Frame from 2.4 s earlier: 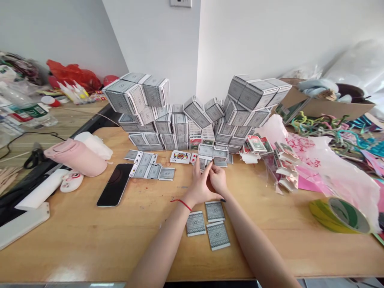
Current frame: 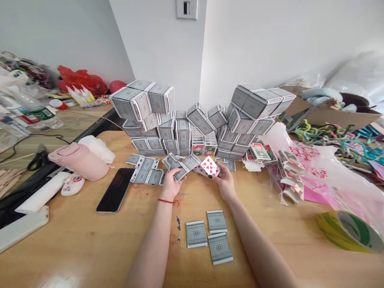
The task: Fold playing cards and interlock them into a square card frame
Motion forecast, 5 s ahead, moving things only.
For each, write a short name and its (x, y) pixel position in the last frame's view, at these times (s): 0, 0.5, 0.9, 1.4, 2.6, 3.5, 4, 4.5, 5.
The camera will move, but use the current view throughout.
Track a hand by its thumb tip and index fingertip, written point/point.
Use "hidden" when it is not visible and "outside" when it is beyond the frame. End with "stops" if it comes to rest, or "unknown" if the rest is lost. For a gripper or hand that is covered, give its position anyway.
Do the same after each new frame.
red hearts playing card: (210, 166) (208, 171) (208, 172) (203, 175) (206, 173) (205, 173) (203, 176) (205, 178) (204, 179)
right hand: (211, 177)/(217, 165) (210, 178)/(214, 176) (212, 177)/(213, 177) (208, 178)/(207, 176) (212, 175)/(209, 173) (211, 175)/(208, 175) (209, 178)/(208, 183) (209, 178)/(206, 178) (208, 180)/(206, 182)

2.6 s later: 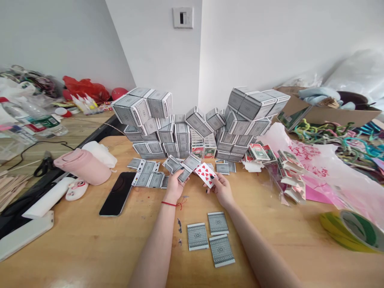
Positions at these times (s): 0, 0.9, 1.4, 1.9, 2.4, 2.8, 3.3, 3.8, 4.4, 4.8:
interlocked grey-backed playing card assembly: (183, 166) (184, 167) (182, 168) (186, 170) (185, 170) (186, 171) (188, 172) stops
left hand: (184, 170)/(182, 166) (187, 171)/(186, 166) (186, 175)/(184, 165) (185, 173)/(186, 165) (186, 169)/(186, 166) (187, 170)/(188, 169) stops
right hand: (212, 177)/(209, 175) (211, 176)/(208, 177) (209, 179)/(208, 184) (209, 180)/(206, 180) (208, 181)/(207, 184) (209, 180)/(208, 183) stops

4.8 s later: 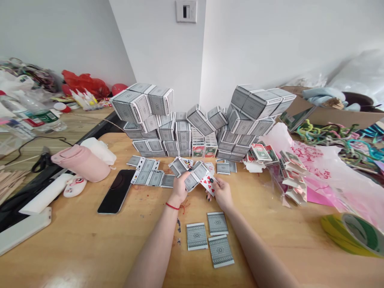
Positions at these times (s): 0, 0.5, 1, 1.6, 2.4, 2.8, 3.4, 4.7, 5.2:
red hearts playing card: (207, 181) (207, 182) (209, 184) (200, 186) (199, 187) (198, 185) (198, 187) (201, 185) (203, 182)
left hand: (191, 171)/(190, 169) (192, 172)/(192, 171) (194, 174)/(194, 170) (178, 172)/(188, 162) (188, 175)/(192, 171) (185, 175)/(190, 169) (184, 174)/(189, 173) (182, 179)/(186, 172) (187, 182)/(190, 176)
right hand: (211, 179)/(210, 184) (211, 179)/(211, 184) (211, 180)/(210, 184) (201, 191)/(202, 192) (202, 191)/(203, 192) (201, 188)/(201, 189) (201, 192)/(203, 194) (203, 189)/(203, 189) (205, 183)/(201, 194)

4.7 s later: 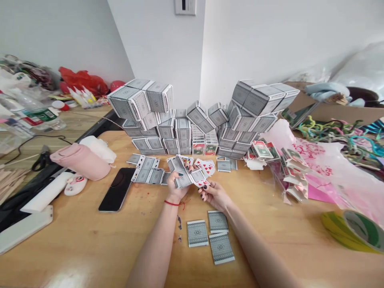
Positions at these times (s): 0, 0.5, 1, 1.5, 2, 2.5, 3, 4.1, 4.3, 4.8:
interlocked grey-backed playing card assembly: (187, 174) (191, 177) (192, 178) (193, 179) (193, 179) (206, 162) (201, 162) (205, 163) stops
red hearts playing card: (201, 182) (204, 180) (205, 180) (205, 181) (205, 181) (214, 172) (207, 172) (212, 174) stops
left hand: (182, 176)/(186, 170) (187, 180)/(190, 173) (187, 180)/(191, 172) (187, 181)/(193, 174) (189, 178)/(200, 173) (206, 174)/(206, 175) (197, 171)/(196, 167) (206, 176)/(204, 170) (205, 175)/(204, 172) (202, 175)/(201, 171)
right hand: (203, 187)/(203, 187) (205, 180)/(202, 191) (202, 188)/(201, 185) (200, 187)/(200, 188) (200, 188)/(202, 189) (209, 178)/(208, 177) (206, 181)/(209, 174) (207, 181)/(212, 177) stops

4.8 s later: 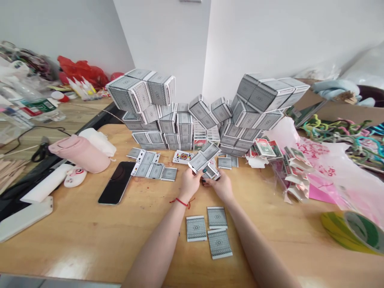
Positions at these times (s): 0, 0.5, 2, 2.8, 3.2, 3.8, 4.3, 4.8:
interlocked grey-backed playing card assembly: (205, 160) (207, 160) (209, 159) (214, 157) (214, 157) (208, 159) (208, 162) (212, 160)
left hand: (202, 171)/(202, 167) (206, 171)/(204, 167) (201, 167)/(203, 174) (204, 173)/(203, 177) (205, 172)/(205, 178) (199, 168)/(201, 173) (199, 166)/(199, 175) (200, 170)/(201, 165)
right hand: (205, 179)/(211, 173) (206, 179)/(212, 174) (208, 175)/(210, 175) (209, 172)/(211, 173) (210, 173)/(211, 175) (206, 177)/(207, 179) (205, 177)/(205, 174) (208, 174)/(209, 171)

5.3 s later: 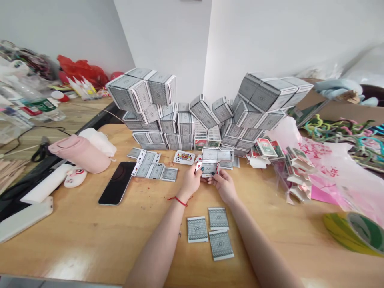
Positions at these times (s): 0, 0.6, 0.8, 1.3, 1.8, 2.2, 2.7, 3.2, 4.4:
interlocked grey-backed playing card assembly: (215, 159) (214, 164) (208, 163) (207, 178) (206, 180) (206, 179) (209, 171) (211, 162) (141, 166)
red hearts playing card: (209, 169) (205, 171) (199, 169) hidden hidden hidden hidden hidden hidden
left hand: (201, 171)/(203, 167) (202, 169)/(202, 158) (193, 164)/(194, 158) (194, 169)/(197, 166) (199, 169)/(198, 166) (201, 172)/(199, 166) (198, 166)/(198, 161) (207, 179)/(207, 171) (129, 149)/(133, 146)
right hand: (213, 174)/(214, 172) (209, 175)/(205, 179) (211, 175)/(206, 175) (218, 169)/(207, 167) (213, 174)/(209, 167) (213, 174)/(208, 167) (220, 168)/(214, 165) (224, 166)/(219, 163) (220, 168)/(217, 168)

